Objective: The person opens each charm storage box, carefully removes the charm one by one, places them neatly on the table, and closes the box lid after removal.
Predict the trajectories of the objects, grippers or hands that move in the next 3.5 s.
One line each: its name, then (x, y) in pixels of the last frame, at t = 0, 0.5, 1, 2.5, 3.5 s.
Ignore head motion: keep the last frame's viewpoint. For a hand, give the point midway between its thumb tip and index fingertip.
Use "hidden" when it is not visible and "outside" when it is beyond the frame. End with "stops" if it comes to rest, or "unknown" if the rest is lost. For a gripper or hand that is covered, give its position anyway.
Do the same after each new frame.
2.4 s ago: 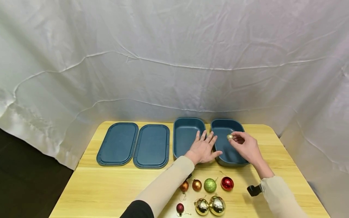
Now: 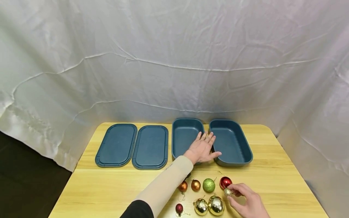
small gold ball ornament: (228, 192) (228, 198) (228, 201) (228, 202) (228, 204)
right hand: (228, 193) (227, 197) (227, 200) (227, 201) (228, 193)

